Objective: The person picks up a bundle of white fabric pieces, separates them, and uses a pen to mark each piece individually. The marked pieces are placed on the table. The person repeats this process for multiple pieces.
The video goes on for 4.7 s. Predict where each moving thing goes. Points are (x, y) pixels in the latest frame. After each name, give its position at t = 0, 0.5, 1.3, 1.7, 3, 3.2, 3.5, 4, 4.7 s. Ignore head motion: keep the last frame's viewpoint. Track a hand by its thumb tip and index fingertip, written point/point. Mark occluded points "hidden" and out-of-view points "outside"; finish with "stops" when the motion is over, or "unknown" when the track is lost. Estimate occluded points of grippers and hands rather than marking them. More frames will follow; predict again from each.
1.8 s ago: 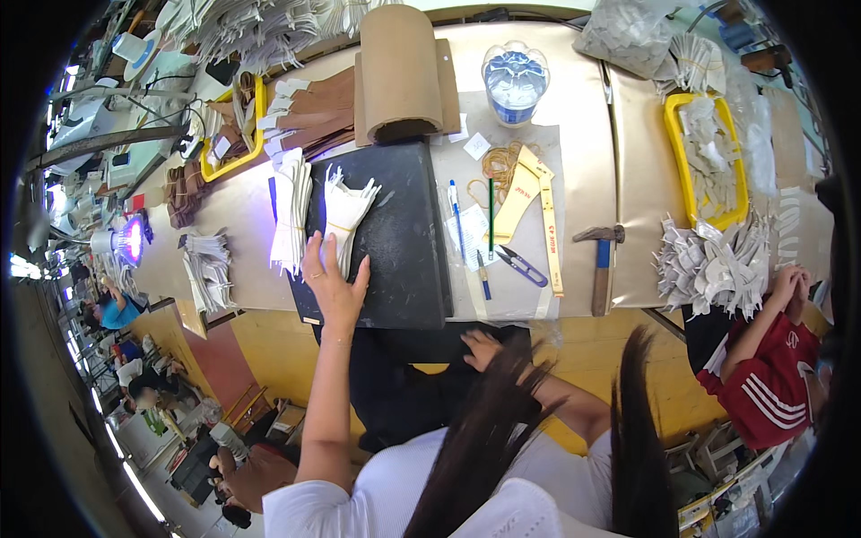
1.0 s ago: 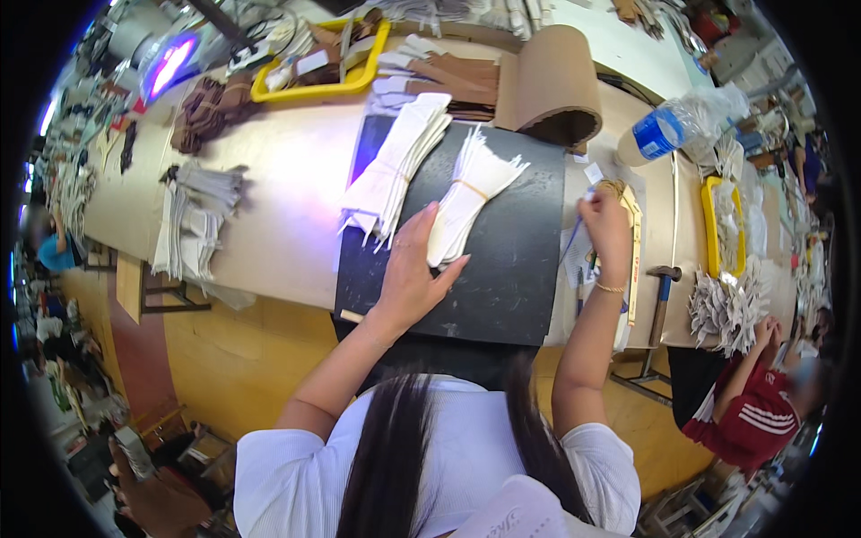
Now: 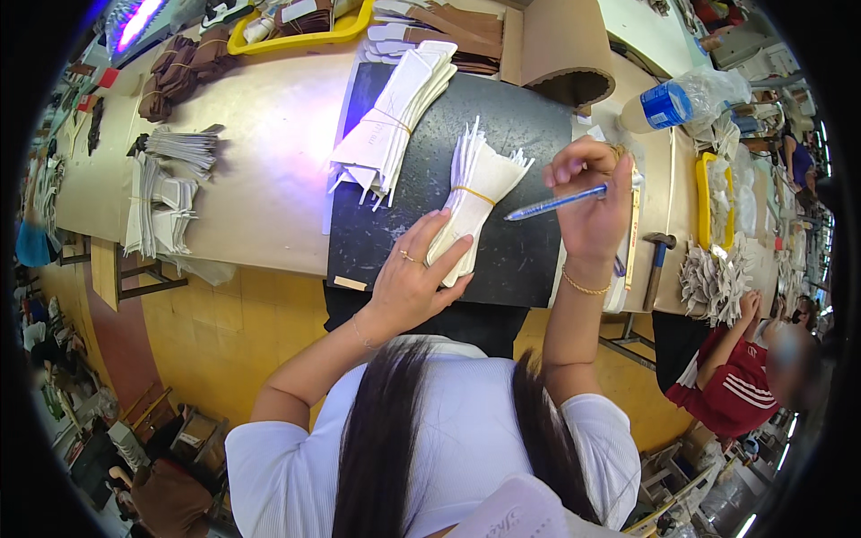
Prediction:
blue and white ballpoint pen: (558, 203) (538, 226) (539, 215) (547, 207) (535, 232) (528, 236) (531, 233) (545, 227) (626, 206)
left hand: (461, 275)/(469, 240) (460, 278)/(476, 246) (463, 278)/(476, 244) (462, 279)/(475, 245) (466, 275)/(470, 250) (465, 275)/(469, 250) (462, 276)/(469, 247) (462, 279)/(461, 240) (479, 214)/(444, 166)
right hand: (636, 158)/(561, 134) (471, 213)/(484, 206) (483, 194)/(509, 214) (489, 188)/(514, 208) (478, 210)/(498, 230) (472, 211)/(492, 233) (474, 210)/(499, 230) (496, 202)/(511, 221) (604, 208)/(593, 208)

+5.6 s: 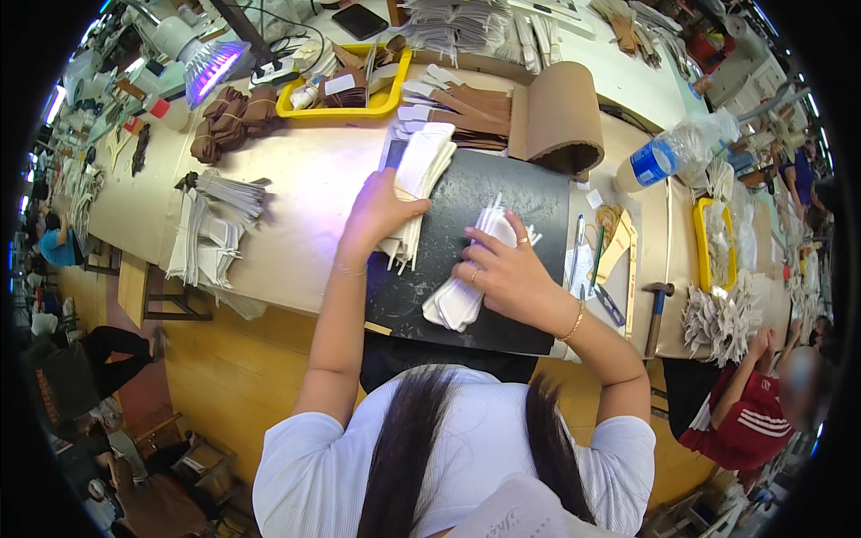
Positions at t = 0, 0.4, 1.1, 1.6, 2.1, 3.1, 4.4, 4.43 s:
banded bundle of white fabric pieces: (475, 269) (433, 150) (446, 158) stops
larger bundle of white fabric pieces: (417, 188) (331, 196) (431, 221) (423, 230) (353, 212) (470, 276) (437, 272) (431, 271)
single white fabric piece: hidden hidden hidden hidden hidden hidden (494, 327) (517, 321)
yellow rubber band: hidden (339, 213) (439, 239) (452, 248) hidden hidden hidden hidden
left hand: (429, 208)/(394, 182) (304, 194)/(324, 185) (423, 213)/(422, 203) (394, 200)/(409, 188) (316, 186)/(359, 176) (472, 295)/(465, 232) (431, 268)/(452, 256) (427, 268)/(449, 258)
right hand: (480, 283)/(461, 270) (446, 173)/(435, 137) (471, 250)/(462, 234) (487, 258)/(484, 249) (533, 292)/(526, 281) (474, 306)/(482, 247) (504, 314)/(510, 295) (522, 302)/(530, 279)

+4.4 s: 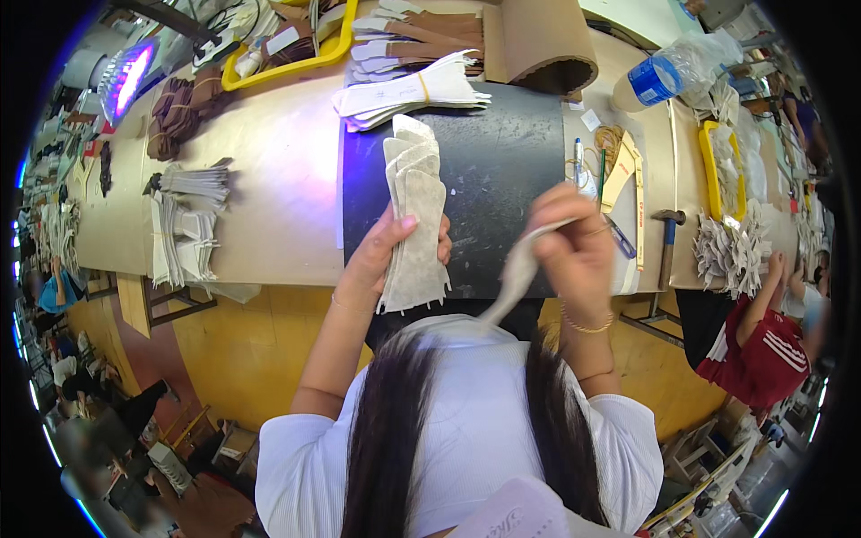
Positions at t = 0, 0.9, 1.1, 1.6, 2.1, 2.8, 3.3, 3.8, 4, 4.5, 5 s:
larger bundle of white fabric pieces: (416, 215) (349, 227) (346, 230) (399, 228) (407, 230) (418, 226) (421, 226) (436, 236) (448, 243) (448, 242) (367, 204)
single white fabric piece: (518, 269) (492, 187) stops
single white fabric piece: hidden (449, 206) (435, 188) stops
left hand: (410, 214)/(435, 197) (345, 227)/(369, 212) (349, 254)/(366, 216) (400, 267)/(411, 199) (400, 238)/(424, 198) (411, 252)/(431, 204) (407, 262)/(434, 207) (434, 270)/(436, 203) (456, 285)/(439, 199) (450, 281)/(434, 202) (325, 197)/(381, 181)
right hand: (522, 246)/(528, 217) (456, 166)/(469, 155) (420, 197)/(419, 149) (418, 240)/(414, 187) (439, 237)/(442, 202) (445, 254)/(453, 223) (449, 257)/(452, 216) (465, 271)/(469, 244) (475, 264)/(470, 231) (470, 267)/(466, 238) (558, 213)/(578, 134)

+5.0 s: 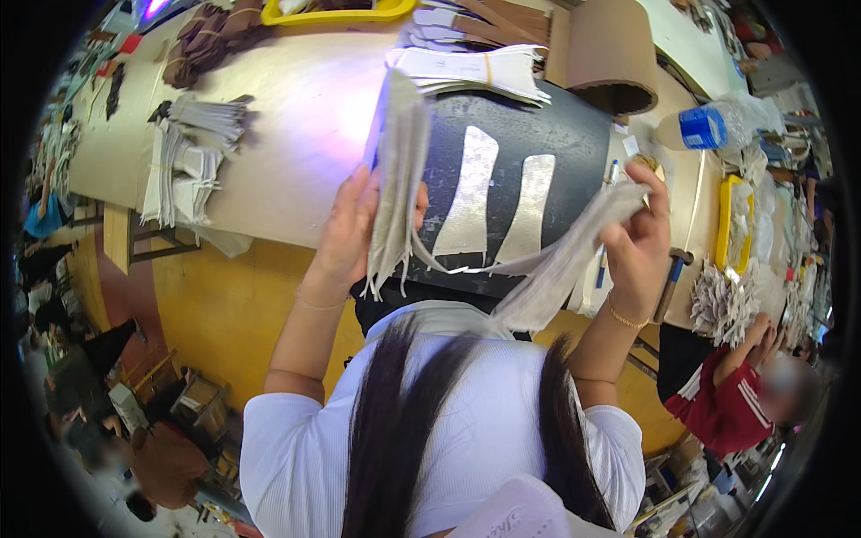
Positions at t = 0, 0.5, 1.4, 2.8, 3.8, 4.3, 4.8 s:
larger bundle of white fabric pieces: (400, 182) (407, 188) (490, 254) (413, 205) (487, 167) (471, 196) (450, 171)
small stack of white fabric pieces: (572, 256) (574, 247) (547, 162) (533, 213) (589, 225) (615, 297) (548, 231)
left hand: (356, 165)/(416, 161) (370, 182)/(392, 124) (469, 288)/(485, 210) (411, 183)/(426, 157) (563, 220)/(540, 217) (482, 174)/(443, 140) (436, 198)/(440, 154)
right hand: (600, 238)/(630, 164) (599, 197)/(622, 145) (518, 277)/(531, 231) (537, 179)/(547, 139) (585, 247)/(607, 211) (638, 321)/(661, 275) (582, 204)/(582, 181)

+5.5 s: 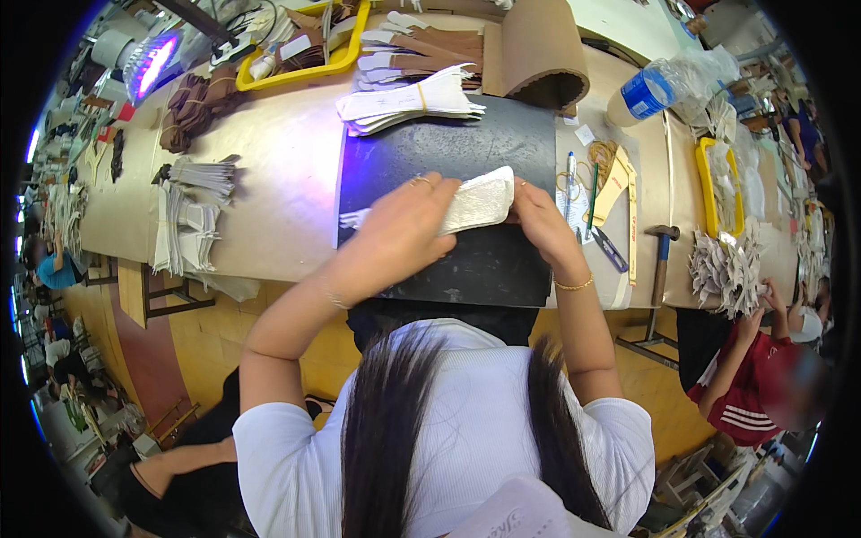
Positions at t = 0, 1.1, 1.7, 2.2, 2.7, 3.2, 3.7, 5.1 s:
larger bundle of white fabric pieces: (457, 206) (454, 234) (452, 233) (433, 217) (425, 214) (427, 215) (429, 215) (422, 209)
yellow curved pattern template: (612, 186) (612, 186) (612, 186) (612, 186) (612, 186) (612, 186) (611, 185) (638, 172)
thin silver marking pen: hidden hidden (626, 165) (583, 228) (537, 170) (588, 199) hidden (638, 217)
left hand: (443, 237)/(449, 185) (442, 253)/(449, 216) (437, 257)/(434, 210) (408, 242)/(409, 200) (398, 237)/(402, 197) (400, 238)/(402, 199) (399, 237)/(403, 198) (395, 233)/(398, 196)
right hand: (505, 179)/(486, 180) (587, 168)/(594, 170) (622, 171)/(629, 167) (587, 232)/(586, 234) (534, 189)/(539, 210) (575, 205)/(572, 204) (605, 184)/(611, 189) (636, 193)/(643, 197)

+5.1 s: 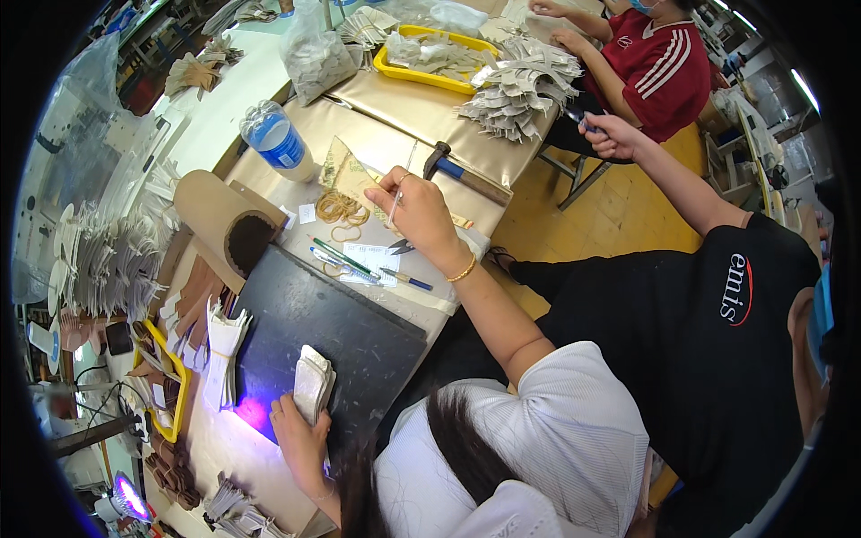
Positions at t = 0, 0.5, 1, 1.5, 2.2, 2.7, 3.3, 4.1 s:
larger bundle of white fabric pieces: (312, 385) (313, 384) (314, 380) (295, 369) (285, 366) (280, 366) stops
yellow curved pattern template: (355, 179) (372, 142) (514, 95) (672, 30) (701, 51) hidden hidden hidden
thin silver marking pen: (397, 199) (419, 186) (509, 137) (671, 52) (702, 65) hidden hidden hidden
left hand: (320, 415)/(293, 397) (321, 415)/(292, 397) (321, 411)/(293, 396) (315, 399)/(278, 382) (312, 392)/(273, 377) (306, 391)/(271, 383) (307, 387)/(269, 380) (300, 388)/(262, 380)
right hand: (370, 194)/(382, 183) (384, 184)/(388, 173) (485, 116)/(489, 122) (666, 35)/(657, 34) (694, 49)/(694, 46) (718, 53)/(715, 51) (720, 60)/(713, 58) (720, 62)/(722, 66)

